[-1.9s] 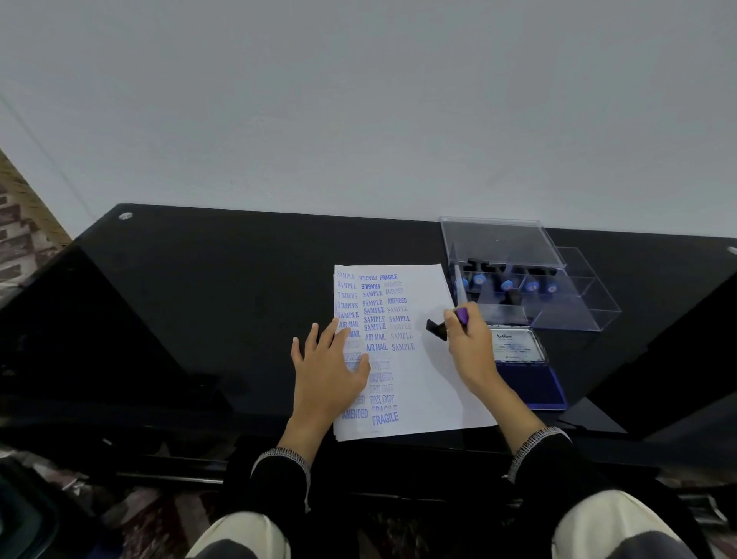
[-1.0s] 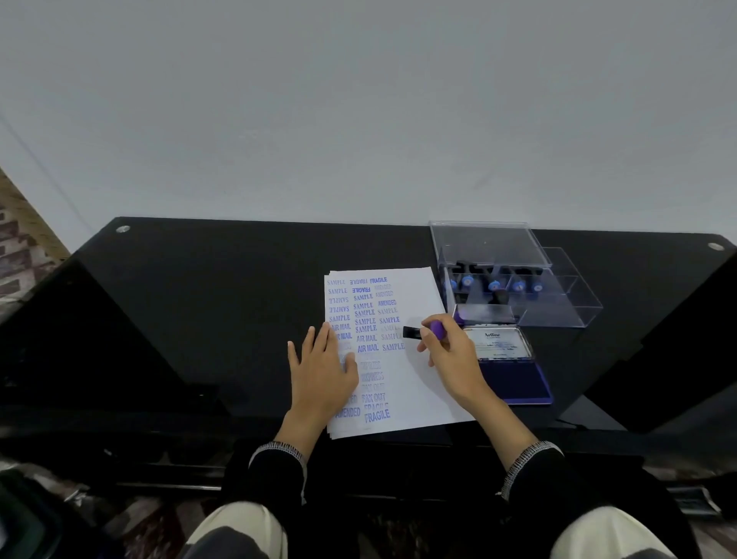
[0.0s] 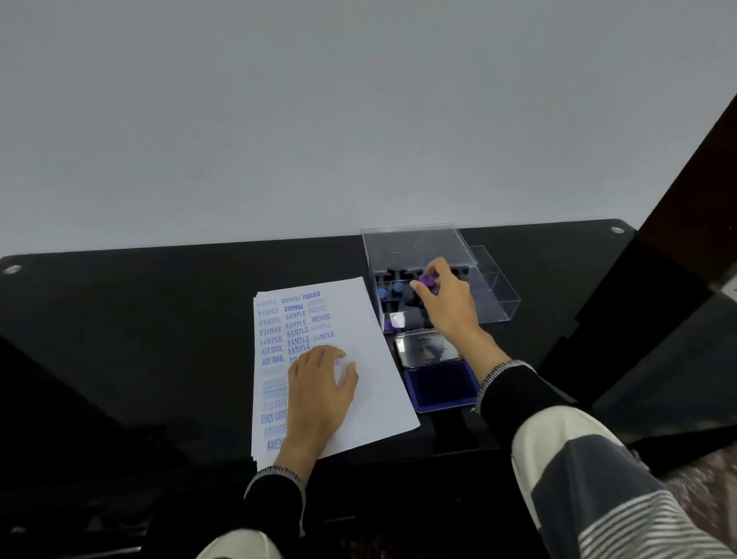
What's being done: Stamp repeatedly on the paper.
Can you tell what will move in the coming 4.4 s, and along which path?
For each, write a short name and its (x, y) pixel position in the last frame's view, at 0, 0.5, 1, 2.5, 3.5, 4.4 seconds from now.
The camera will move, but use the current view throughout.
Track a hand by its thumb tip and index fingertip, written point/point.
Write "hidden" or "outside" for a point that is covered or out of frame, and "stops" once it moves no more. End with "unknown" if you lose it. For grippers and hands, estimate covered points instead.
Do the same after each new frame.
purple-handled black rubber stamp: (424, 286) (407, 299) hidden (409, 298) stops
purple-handled black rubber stamp: (389, 315) (389, 315) (391, 318) (454, 357) (444, 364) (444, 365)
left hand: (350, 363)/(343, 355) (349, 361)/(343, 355) (351, 361)/(348, 357) (427, 406)/(409, 354) (385, 358)/(386, 342) (287, 356)/(267, 362)
right hand: (414, 281)/(426, 278) (406, 290)/(407, 289) (392, 305)/(402, 296) (442, 351)/(453, 357) (438, 355)/(445, 356) (440, 355)/(445, 353)

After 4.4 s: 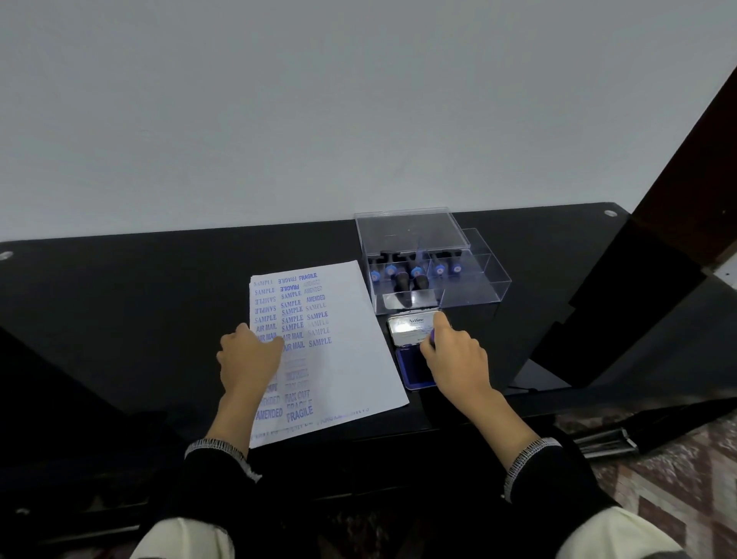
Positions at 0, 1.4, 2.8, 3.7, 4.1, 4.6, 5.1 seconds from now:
purple-handled black rubber stamp: (434, 342) (422, 338) (319, 328) (316, 328) (315, 327) (333, 316) (363, 314)
left hand: (280, 337)/(260, 342) (272, 336)/(268, 319) (293, 349)/(295, 337) (284, 342)/(287, 332) stops
right hand: (431, 334)/(436, 332) (421, 326)/(427, 319) (303, 322)/(320, 324) (301, 322)/(317, 321) (300, 321)/(317, 322) (325, 302)/(336, 315) (366, 297)/(365, 313)

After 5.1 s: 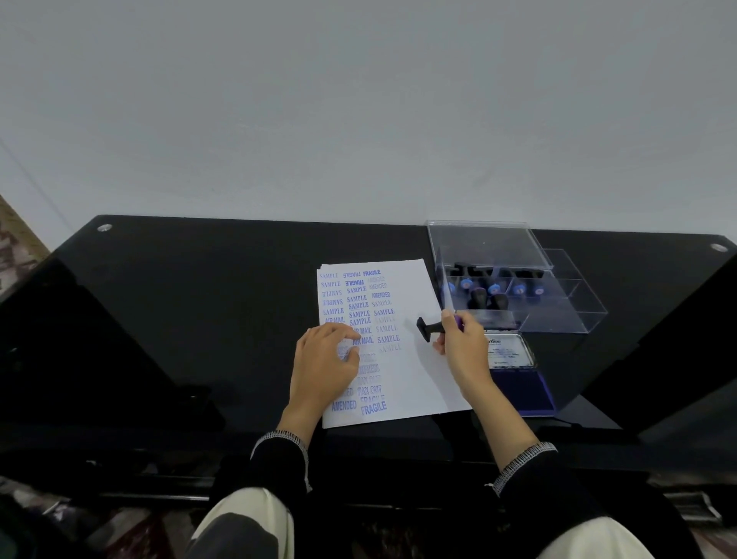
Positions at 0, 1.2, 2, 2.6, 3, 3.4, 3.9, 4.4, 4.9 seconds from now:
purple-handled black rubber stamp: (439, 327) (552, 381) (521, 385) (524, 387) (524, 377) (525, 387) (522, 373) (529, 389) (527, 384)
left hand: (354, 345)/(359, 336) (479, 404)/(477, 378) stops
right hand: (446, 311)/(442, 326) (541, 365)/(543, 381) (512, 374)/(520, 382) (513, 378)/(524, 390) (513, 366)/(523, 378) (515, 379)/(524, 391) (514, 364)/(521, 375) (520, 381)/(524, 393) (517, 375)/(522, 387)

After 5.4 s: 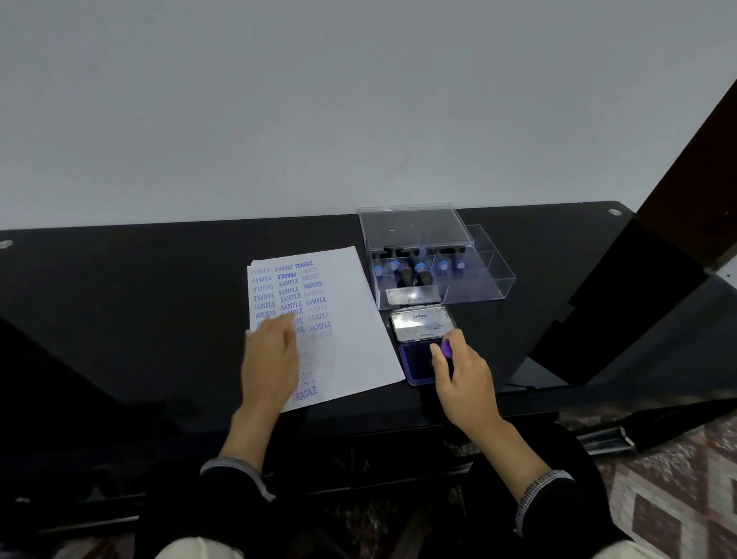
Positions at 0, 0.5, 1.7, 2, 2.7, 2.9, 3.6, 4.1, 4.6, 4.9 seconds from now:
purple-handled black rubber stamp: (444, 353) (442, 351) (368, 330) (331, 325) (322, 330) (321, 331) (319, 334) (320, 331) (320, 331) (320, 337)
left hand: (288, 321)/(299, 318) (281, 350)/(261, 316) (290, 359)/(287, 348) (293, 358)/(298, 341) (292, 356)/(304, 337) (292, 356)/(304, 338) (259, 340)/(246, 323) (266, 340)/(248, 322) stops
right hand: (435, 348)/(440, 354) (433, 343)/(442, 353) (361, 316)/(370, 327) (320, 312)/(334, 323) (308, 322)/(322, 322) (307, 322)/(322, 322) (306, 329)/(322, 327) (307, 324)/(321, 324) (307, 325)/(321, 325) (309, 332)/(323, 334)

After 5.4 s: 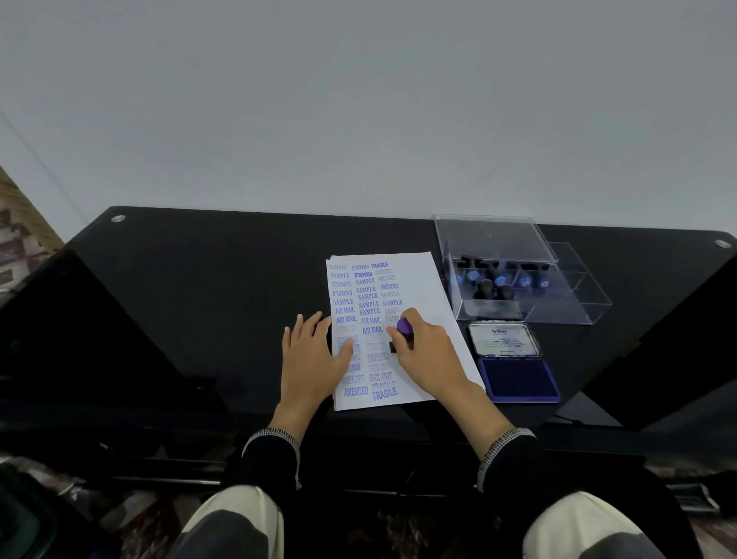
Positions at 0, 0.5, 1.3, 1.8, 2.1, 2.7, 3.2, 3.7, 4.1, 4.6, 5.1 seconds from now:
purple-handled black rubber stamp: (403, 335) (402, 334) (431, 325) (438, 328) (440, 328) (561, 358) (534, 360) (528, 364) stops
left hand: (349, 336)/(329, 312) (350, 336)/(329, 313) (349, 336)/(331, 314) (349, 336)/(331, 314) (348, 335)/(317, 305) (487, 382)/(476, 342) (493, 388)/(481, 347) (490, 388)/(481, 348) (396, 316)/(397, 303) (361, 337)/(341, 314) (361, 337)/(341, 315)
right hand: (390, 328)/(404, 332) (390, 327)/(404, 330) (434, 306)/(434, 323) (449, 308)/(442, 322) (452, 310)/(444, 322) (552, 344)/(550, 355) (522, 351)/(532, 362) (518, 356)/(525, 359) (521, 355)/(530, 361) (519, 364)/(530, 361) (518, 363)/(531, 361)

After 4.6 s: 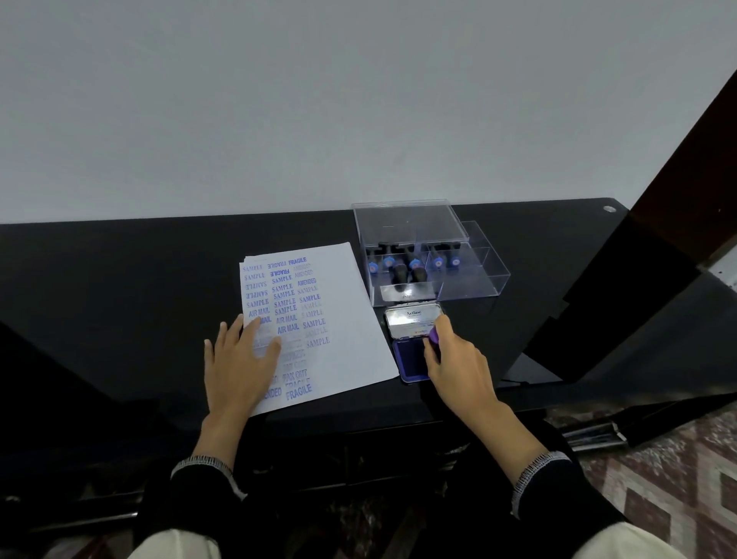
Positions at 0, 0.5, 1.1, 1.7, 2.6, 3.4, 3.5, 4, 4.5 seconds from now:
purple-handled black rubber stamp: (434, 341) (434, 340) (418, 342) (416, 345) (423, 344) (421, 346) (422, 351) (408, 326) (320, 333)
left hand: (275, 337)/(254, 316) (275, 338)/(255, 317) (275, 338)/(254, 318) (276, 337)/(255, 317) (275, 338)/(257, 320) (275, 339)/(258, 321) (275, 339)/(258, 321) (285, 342)/(274, 319) (294, 344)/(277, 319)
right hand: (428, 343)/(435, 339) (427, 342)/(436, 338) (411, 341)/(418, 337) (413, 345)/(416, 337) (412, 343)/(423, 341) (411, 344)/(422, 344) (411, 347)/(422, 350) (392, 317)/(405, 327) (309, 326)/(323, 329)

